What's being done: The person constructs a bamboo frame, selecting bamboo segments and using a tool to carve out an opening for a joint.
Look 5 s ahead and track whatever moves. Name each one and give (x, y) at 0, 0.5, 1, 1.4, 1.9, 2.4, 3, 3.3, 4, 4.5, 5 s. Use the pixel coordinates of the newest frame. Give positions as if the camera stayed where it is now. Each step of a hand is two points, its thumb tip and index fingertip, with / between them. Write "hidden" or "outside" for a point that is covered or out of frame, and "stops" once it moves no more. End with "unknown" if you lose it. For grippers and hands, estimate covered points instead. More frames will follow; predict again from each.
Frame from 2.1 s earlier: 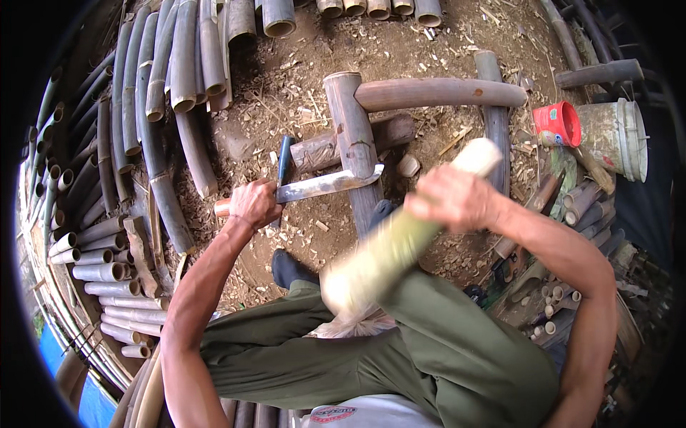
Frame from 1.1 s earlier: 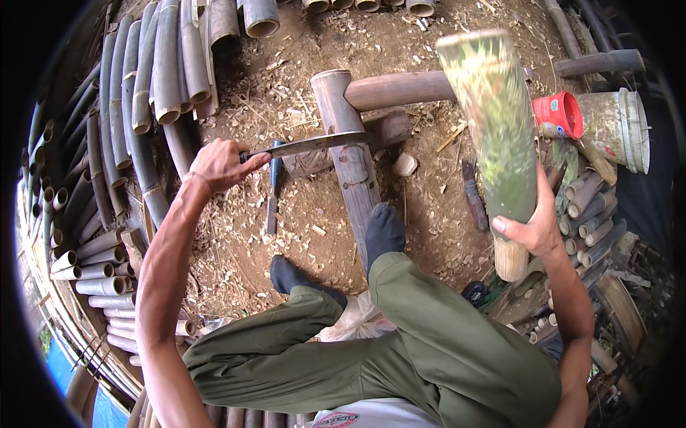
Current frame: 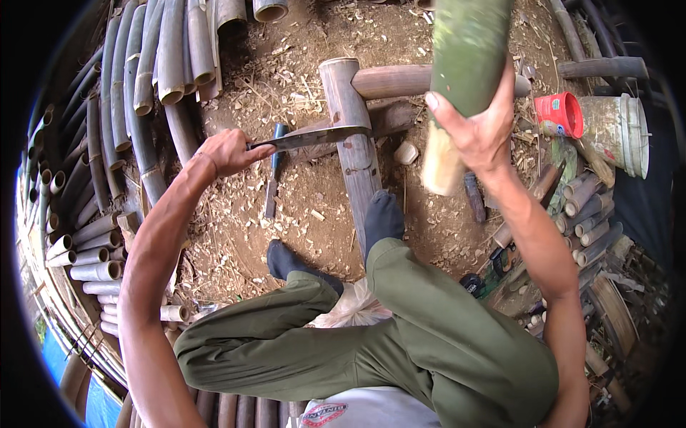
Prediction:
long machete with wooden handle: (295, 140) (290, 148) (304, 205) (301, 190) (300, 181) (297, 174) (297, 148) (298, 155) (230, 103) (263, 99) (263, 99)
green wooden club mallet: (466, 75) (377, 136) (465, 83) (404, 143) (397, 217) (413, 166) (424, 130) (398, 136) (427, 256) stops
small bamboo offcut chips: (405, 153) (405, 153) (405, 153) (405, 153) (405, 153) (405, 153) (405, 153) (405, 153) (405, 153) (494, 172) hidden
left hand: (274, 150)/(244, 158) (276, 154)/(243, 166) (276, 216)/(265, 201) (273, 207)/(266, 195) (267, 197)/(261, 187) (272, 189)/(261, 181) (281, 157)/(265, 155) (282, 165)/(265, 165) (242, 131)/(227, 126) (239, 144)/(220, 134) (200, 178)/(192, 176)
right hand: (426, 119)/(462, 49) (409, 176)/(406, 106) (461, 144)/(492, 69) (436, 190)/(436, 118) (426, 198)/(397, 189) (437, 177)/(400, 154) (444, 194)/(457, 114) (433, 180)/(419, 116) (428, 201)/(445, 182) (462, 148)/(458, 146) (601, 168)/(604, 163)

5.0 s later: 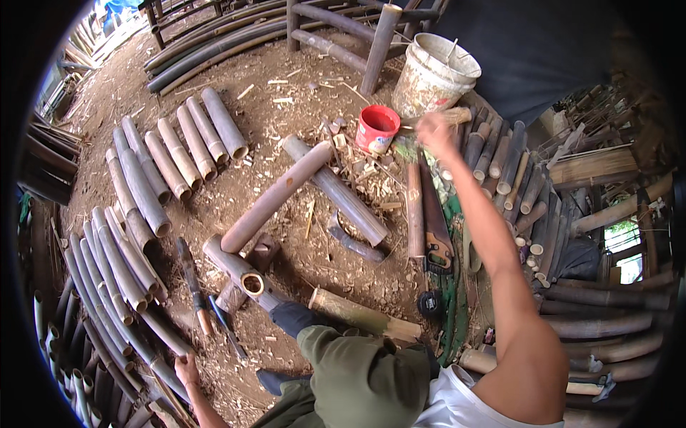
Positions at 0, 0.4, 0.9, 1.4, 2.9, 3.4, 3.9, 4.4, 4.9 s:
curved carving knife with dark handle: (354, 242) (354, 242) (341, 226) (293, 284) (261, 247) (282, 287) (255, 329) (271, 329) (289, 328)
left hand: (190, 356)/(185, 358) (211, 356)/(205, 358) (171, 294)/(168, 297) (272, 300)/(310, 292) (246, 287)/(250, 278) (297, 325)/(280, 309) (253, 343)/(244, 340) (234, 284)/(227, 285) (292, 346)/(279, 341)
right hand: (416, 128)/(420, 120) (354, 252)/(351, 233) (337, 230)/(339, 221) (305, 279)/(288, 268) (255, 279)/(258, 275) (261, 288)/(270, 292) (241, 310)/(246, 326) (261, 277)/(248, 283) (271, 307)/(276, 318)

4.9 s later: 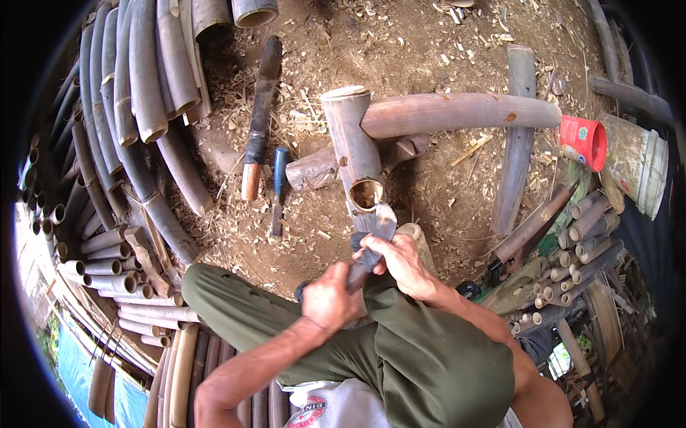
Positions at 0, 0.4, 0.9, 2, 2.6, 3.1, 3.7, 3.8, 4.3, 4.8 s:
curved carving knife with dark handle: (367, 260) (340, 252) (385, 232) (335, 236) (302, 168) (407, 235) (413, 139) (402, 204) (418, 148) (399, 235)
left hand: (359, 285)/(347, 269) (304, 264)/(310, 251) (378, 278)/(364, 258) (339, 257)/(325, 248) (342, 202)/(333, 198) (413, 220)/(401, 247) (357, 185)/(375, 180) (391, 192)/(405, 202) (356, 188)/(370, 183) (394, 219)/(410, 231)
right hand: (371, 235)/(363, 245) (354, 239)/(337, 241) (377, 224)/(372, 231) (333, 225)/(332, 238) (384, 190)/(362, 188) (411, 247)/(413, 225) (385, 199)/(388, 197) (408, 211)/(405, 201) (378, 197)/(383, 192) (409, 250)/(408, 230)

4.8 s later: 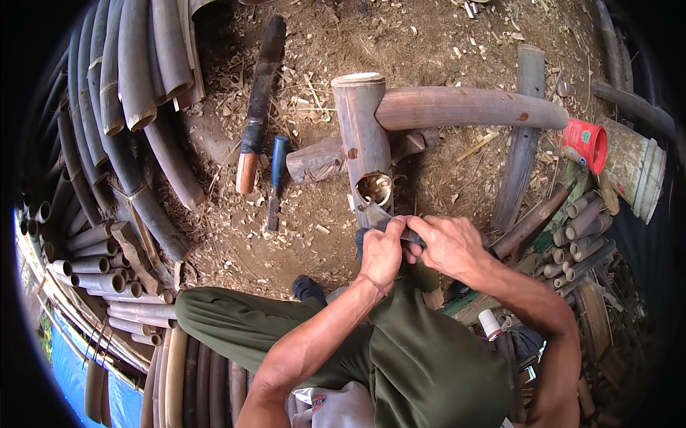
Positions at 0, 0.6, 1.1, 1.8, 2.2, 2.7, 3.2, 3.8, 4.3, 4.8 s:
curved carving knife with dark handle: (405, 231) (384, 234) (399, 236) (393, 226) (432, 175) (413, 217) (326, 223) (376, 211) (361, 251) (358, 241)
left hand: (400, 215)/(415, 227) (382, 210)/(384, 229) (396, 219)/(410, 226) (397, 208)/(397, 230) (380, 185)/(395, 189) (420, 296)/(406, 243) (303, 253)/(291, 230) (340, 195)/(337, 196) (356, 278)/(348, 263) (321, 260)/(323, 248)
right hand: (416, 247)/(415, 227) (390, 252)/(391, 226) (418, 253)/(411, 237) (398, 249)/(399, 221) (412, 202)/(413, 192) (407, 223)/(406, 228) (334, 203)/(319, 218) (388, 193)/(370, 192) (365, 231)/(361, 240) (366, 225)/(352, 224)

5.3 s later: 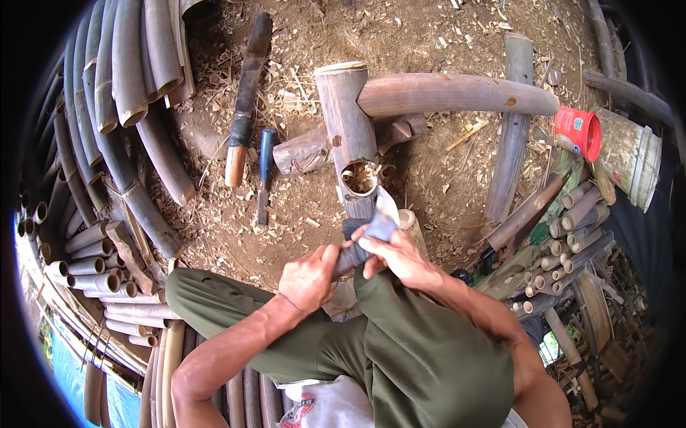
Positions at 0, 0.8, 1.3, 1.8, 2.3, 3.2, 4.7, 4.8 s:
curved carving knife with dark handle: (362, 244) (382, 215) (321, 200) (310, 130) (351, 236) (343, 234) (396, 217) (388, 221)
left hand: (332, 278)/(332, 254) (396, 263)/(376, 242) (299, 218)/(285, 202) (345, 173)/(337, 171) (347, 262)/(339, 252) (318, 263)/(315, 245) (386, 200)/(404, 227) (378, 205)/(384, 238)
right hand: (363, 237)/(355, 235) (374, 208)/(377, 215) (331, 186)/(316, 188) (379, 172)/(362, 169) (352, 220)/(348, 223) (351, 219)/(341, 226) (403, 229)/(405, 221) (387, 234)/(388, 224)

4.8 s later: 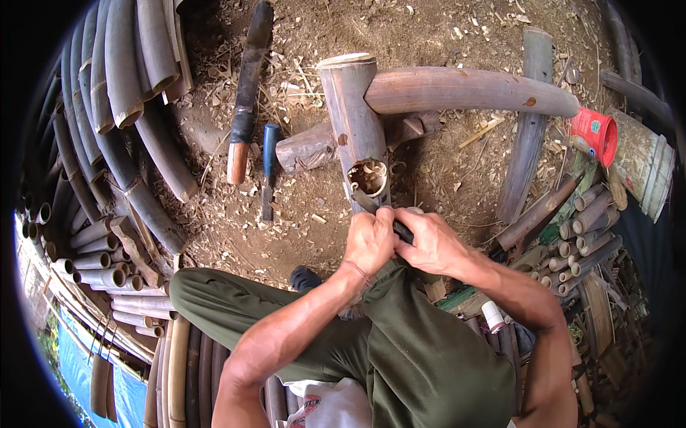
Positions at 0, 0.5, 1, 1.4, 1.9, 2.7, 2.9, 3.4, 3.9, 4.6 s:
curved carving knife with dark handle: (394, 224) (365, 220) (420, 182) (418, 107) (442, 224) (439, 185) (433, 189) (460, 180) (461, 173) (385, 262)
left hand: (384, 206)/(390, 240) (370, 203)/(357, 223) (384, 169)/(406, 200) (354, 167)/(380, 187) (412, 276)/(408, 234) (390, 195)/(354, 160) (388, 191)/(357, 159) (390, 193)/(360, 159) (387, 195)/(365, 159) (377, 205)/(370, 162)
right hand: (393, 238)/(395, 226) (363, 239)/(369, 215) (419, 190)/(415, 178) (379, 163)/(388, 157) (457, 214)/(446, 212) (408, 186)/(421, 171) (403, 194)/(419, 169) (444, 171)/(454, 160) (471, 146)/(468, 148) (375, 284)/(369, 275)

